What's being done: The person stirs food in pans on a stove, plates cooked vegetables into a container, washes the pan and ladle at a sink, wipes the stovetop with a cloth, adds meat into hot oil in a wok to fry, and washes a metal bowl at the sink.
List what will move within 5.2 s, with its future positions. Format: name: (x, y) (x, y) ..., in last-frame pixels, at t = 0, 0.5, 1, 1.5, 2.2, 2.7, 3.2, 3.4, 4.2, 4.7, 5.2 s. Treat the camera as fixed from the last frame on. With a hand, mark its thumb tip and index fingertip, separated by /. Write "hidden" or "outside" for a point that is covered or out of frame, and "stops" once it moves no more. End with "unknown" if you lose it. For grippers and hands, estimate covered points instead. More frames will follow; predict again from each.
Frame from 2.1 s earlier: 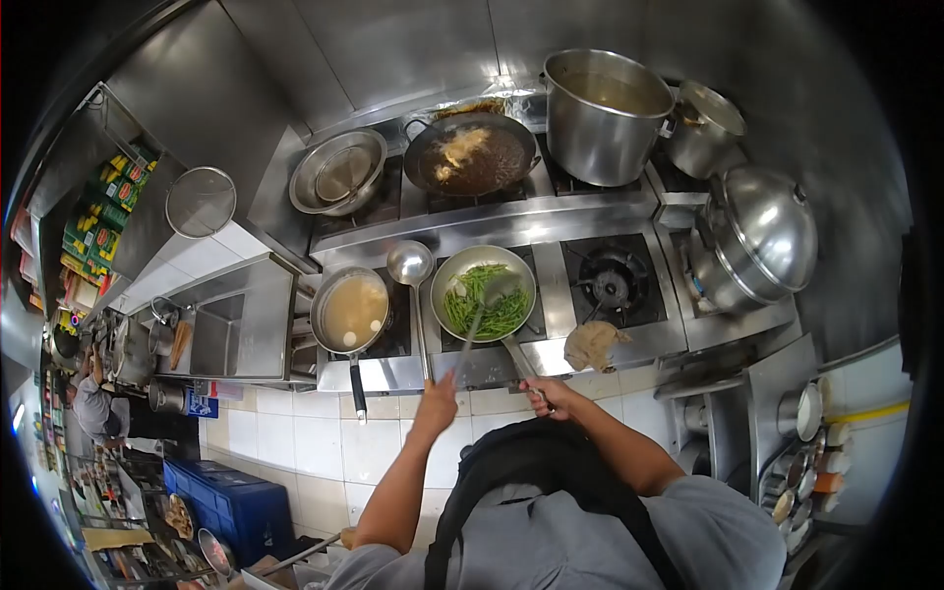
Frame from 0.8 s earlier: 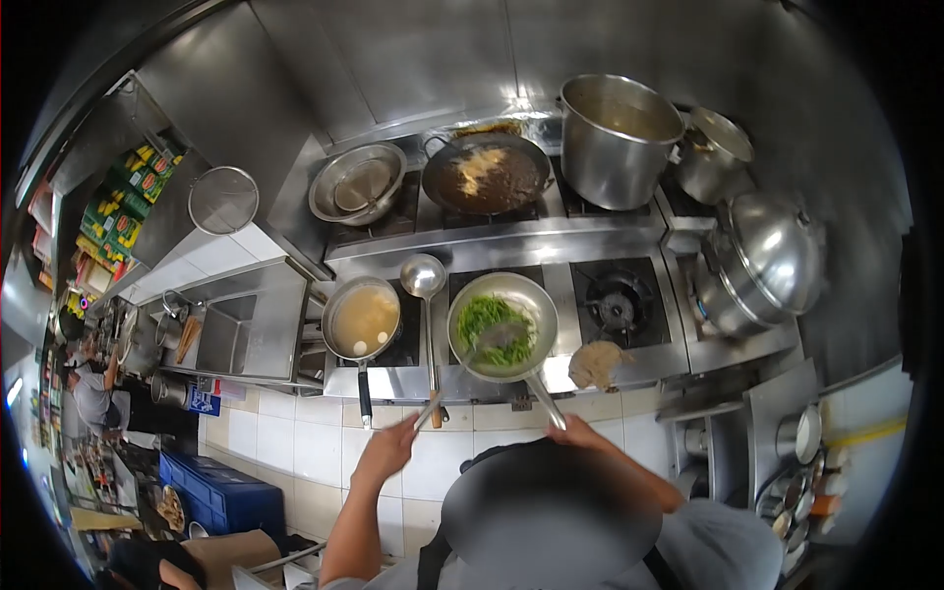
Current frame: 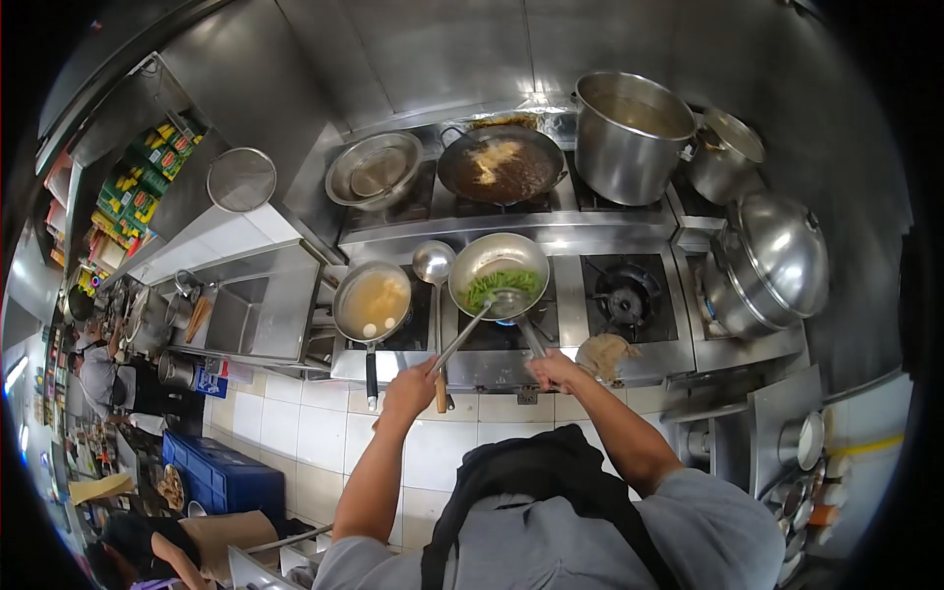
silver frying pan: (499, 276) (503, 297) (496, 301) (497, 304) (496, 283) (496, 294) (517, 291) (519, 291) (518, 323) (476, 370) (375, 533)
steel ladle with reddish-brown handle: (465, 333) (452, 345) (477, 345) (467, 378) (463, 324) (467, 361) (455, 353) (457, 358) (506, 398) (501, 452) outside
green vegetables: (500, 288) (501, 303) (483, 312) (495, 322) (491, 265) (494, 294) (505, 297) (507, 297) (519, 327) (473, 369) (367, 511)
left hand: (435, 370)/(435, 354) (427, 392)/(427, 376) (456, 386)/(454, 376) (443, 416)/(443, 402) (440, 375)/(438, 358) (446, 415)/(443, 395) (439, 396)/(439, 377) (443, 400)/(443, 380) (490, 462)/(482, 439) (514, 518)/(497, 501) outside
right hand: (526, 363)/(536, 367) (530, 386)/(538, 386) (533, 381)/(541, 382) (548, 382)/(555, 389) (527, 381)/(532, 381) (533, 379)/(521, 387) (484, 383)/(478, 389) (486, 383)/(479, 389) (561, 404)/(571, 407) (561, 439)/(571, 436) (513, 546)/(522, 537)

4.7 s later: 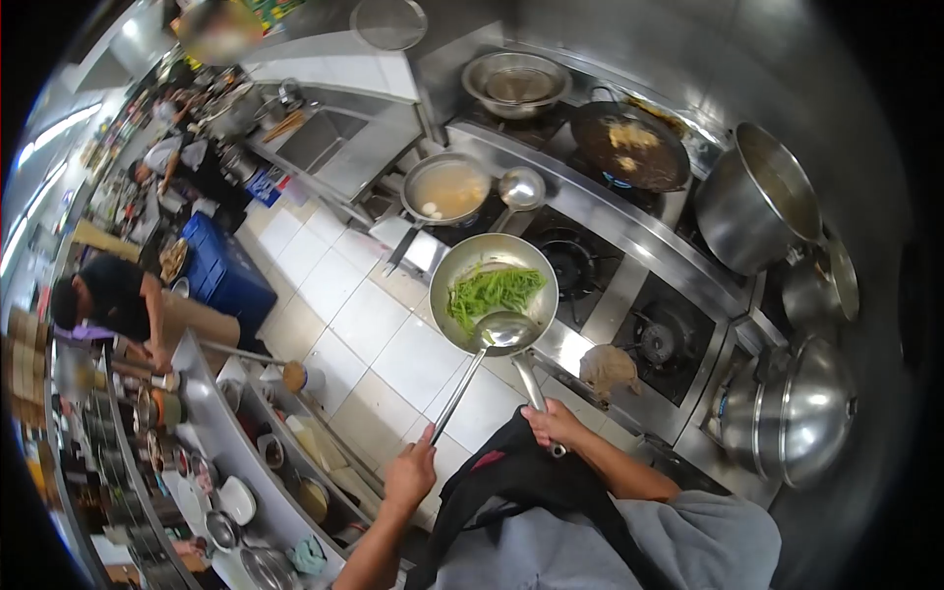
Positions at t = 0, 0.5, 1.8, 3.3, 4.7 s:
silver frying pan: (494, 295) (314, 364) (224, 447) (189, 442) (191, 490)
steel ladle with reddish-brown handle: (465, 381) (352, 489) (241, 541) (230, 515) (214, 537)
green vegetables: (493, 294) (319, 347) (210, 511) (239, 500) (239, 500)
left hand: (431, 446)/(429, 421) (373, 521)/(361, 498) (263, 561)/(261, 553) (260, 532)/(252, 535) (244, 573)/(232, 566)
right hand: (522, 409)/(533, 412) (411, 470)/(424, 468) (269, 457)/(274, 449) (224, 421)/(226, 413) (233, 477)/(233, 473)

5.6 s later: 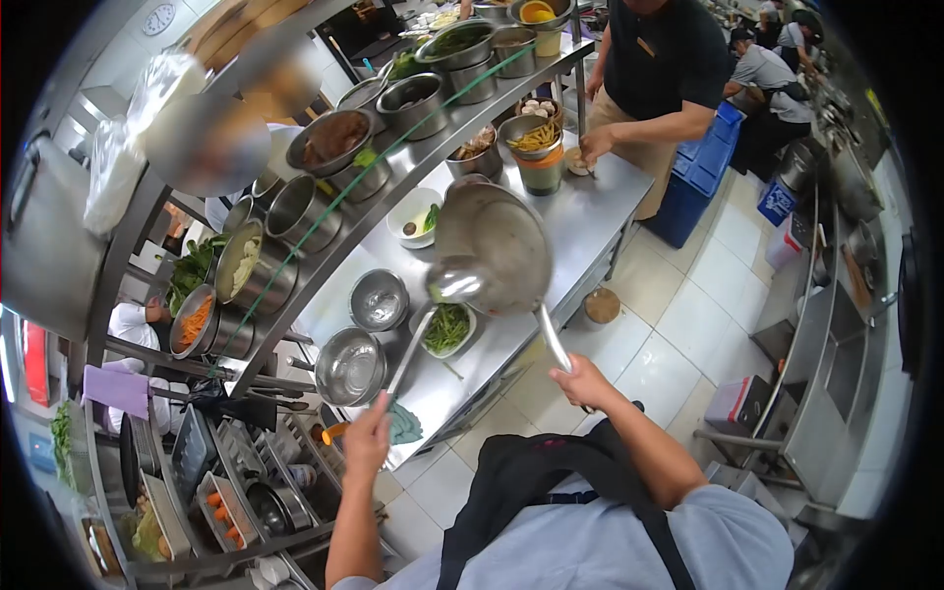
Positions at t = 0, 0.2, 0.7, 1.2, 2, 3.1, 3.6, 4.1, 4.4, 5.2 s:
silver frying pan: (494, 248) (581, 261) (809, 295) (822, 366) (822, 363) (823, 351) stops
steel ladle with reddish-brown handle: (415, 344) (649, 299) (893, 294) (882, 287) (882, 275) (894, 319) (897, 333) (888, 311) (889, 300) (880, 355)
bamboo wok brush: (855, 277) (855, 277) (855, 277) (855, 277) (852, 286) (849, 297) (859, 325) (853, 303) (855, 300) (853, 309)
chrome faucet handle: hidden hidden (900, 302) (877, 307) (868, 322) stops
left hand: (391, 414)/(389, 391) (565, 388)/(562, 362) (827, 337)/(827, 337) (875, 318)/(877, 319) (845, 263)/(851, 260) (851, 286)/(851, 282) (861, 306)/(864, 305) (859, 290)/(856, 293) (856, 286)/(859, 286) (853, 293)/(859, 299)
right hand: (554, 370)/(561, 370) (657, 369)/(661, 372) (833, 339)/(823, 345) (848, 345)/(845, 346) (849, 324)/(849, 328) (851, 367)/(851, 376) (851, 379)/(851, 386) (845, 363)/(844, 372) (847, 346)/(847, 356) (825, 376)/(826, 393)

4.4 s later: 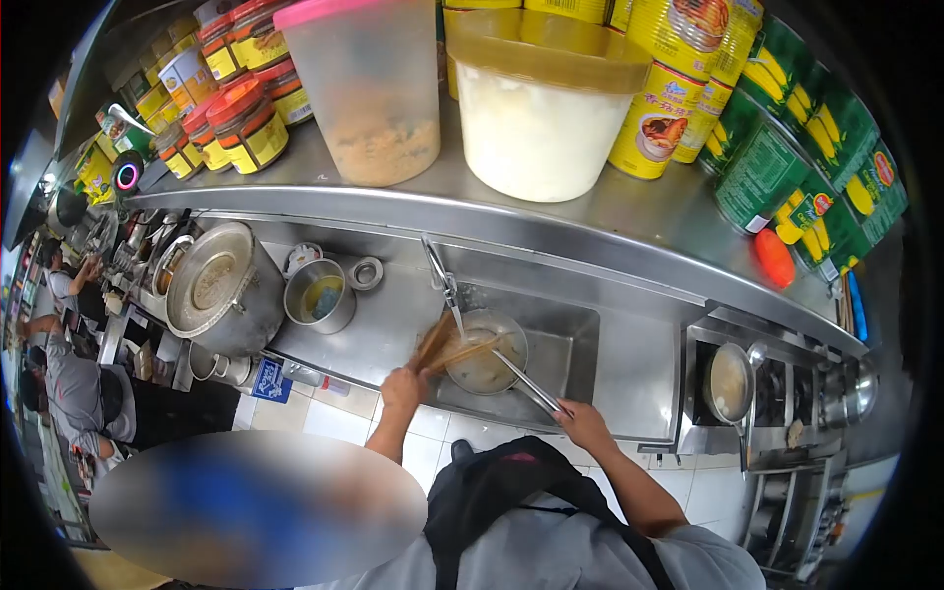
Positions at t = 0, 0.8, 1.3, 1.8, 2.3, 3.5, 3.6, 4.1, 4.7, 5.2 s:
steel ladle with reddish-brown handle: (527, 379) (612, 395) (648, 390) (638, 383) stops
bamboo wok brush: (434, 345) (446, 346) (448, 376) (490, 355) hidden (505, 372) (494, 354) (487, 366) (512, 354) (505, 372)
left hand: (427, 367)/(416, 347) (436, 368)/(436, 343) (442, 397)/(431, 375) (473, 364)/(473, 357) (499, 369)/(498, 366) (487, 377)/(484, 375) (486, 366)/(483, 364) (484, 373)/(481, 373) (492, 365)/(489, 362) (490, 373)/(491, 364)
right hand: (557, 411)/(560, 394) (607, 446)/(621, 430) (640, 431)/(659, 410) (450, 303)/(442, 301) (547, 407)/(556, 410) (534, 391)/(543, 409) (531, 391)/(540, 408) (531, 395)/(543, 409) (538, 395)/(552, 408) (542, 401)/(554, 415)

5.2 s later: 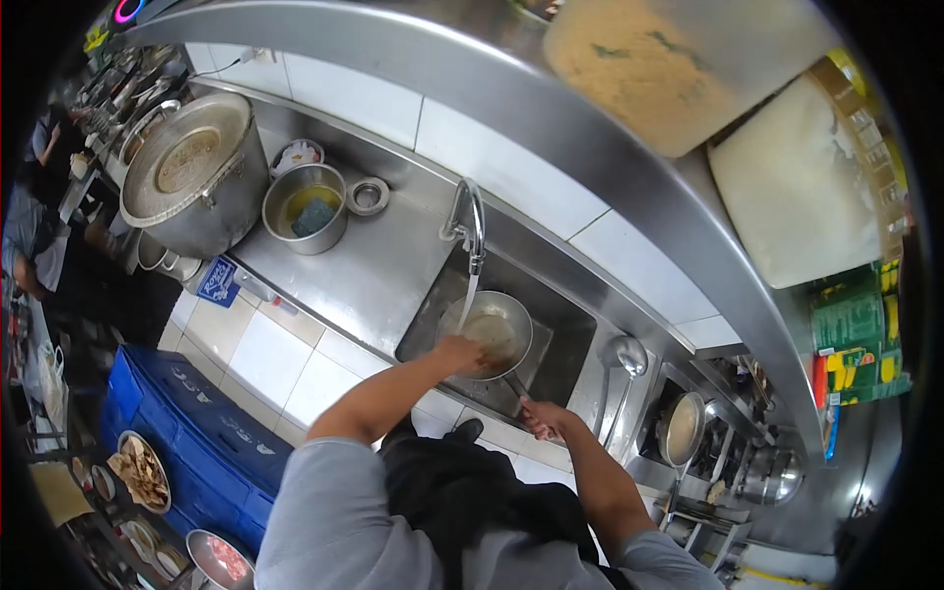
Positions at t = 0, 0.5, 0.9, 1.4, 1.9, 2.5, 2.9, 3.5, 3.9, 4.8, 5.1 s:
silver frying pan: (487, 335) (496, 328) (472, 324) (558, 341) (633, 418) (716, 563) (743, 513) (755, 471) stops
steel ladle with reddish-brown handle: (621, 404) (621, 404) (621, 404) (621, 404) (621, 404) (627, 433) (737, 522) (747, 490) stops
steel ladle with light wooden handle: (691, 458) (691, 458) (691, 458) (691, 458) (691, 458) (691, 458) (691, 458) (690, 449) (725, 471) (689, 471) (706, 492)
bamboo wok brush: (487, 351) (359, 271) (356, 278) stops
chrome faucet handle: (451, 232) (451, 232) (451, 232) (436, 251) (464, 234) (464, 234) hidden hidden hidden hidden hidden
left hand: (477, 351)/(479, 341) (360, 310)/(365, 288) (507, 306)/(505, 286) (454, 228)/(467, 236) (467, 309)/(467, 299) (597, 462)/(592, 445) (703, 529)/(700, 527) (682, 481)/(681, 472) (720, 497)/(717, 493) (690, 489)/(683, 488) (705, 508)/(701, 508)
right hand: (521, 396)/(529, 413) (528, 426)/(539, 441) (501, 442)/(506, 448) (565, 465)/(570, 455) (571, 528)/(571, 528) (650, 588)/outside (691, 546)/(691, 549) (719, 509)/(720, 507) (734, 500)/(729, 502) (670, 501)/(672, 499) (686, 512)/(688, 507)

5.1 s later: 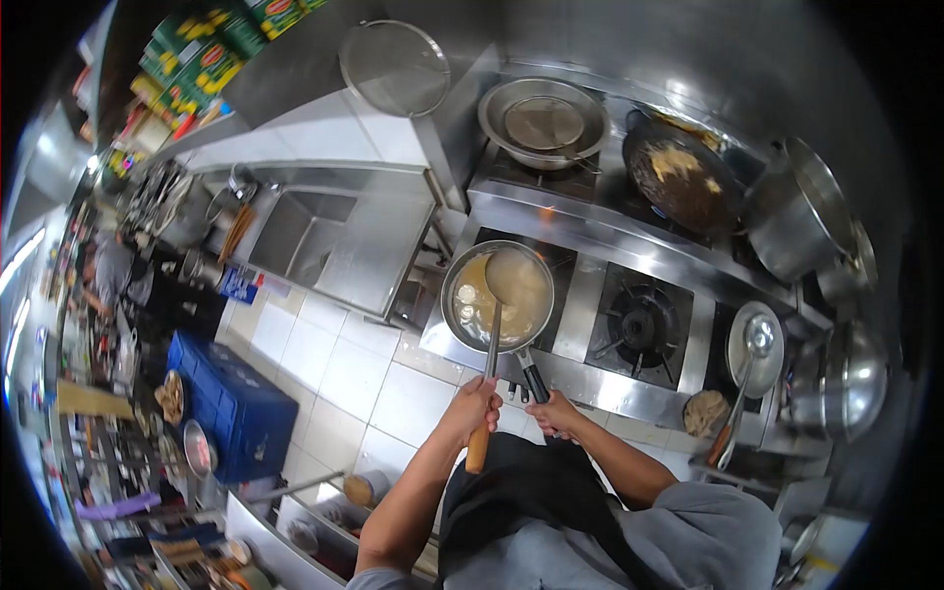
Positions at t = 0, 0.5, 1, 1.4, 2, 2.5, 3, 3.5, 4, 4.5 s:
steel ladle with light wooden handle: (494, 347) (463, 510) outside outside outside outside outside outside outside outside
saucepan with black handle: (499, 296) (430, 413) (340, 573) outside outside outside outside stops
left hand: (493, 376)/(497, 382) (460, 539)/(474, 527) outside outside outside outside outside outside outside outside
right hand: (526, 407)/(536, 401) (530, 483)/(534, 473) outside/(419, 581) outside outside outside outside stops

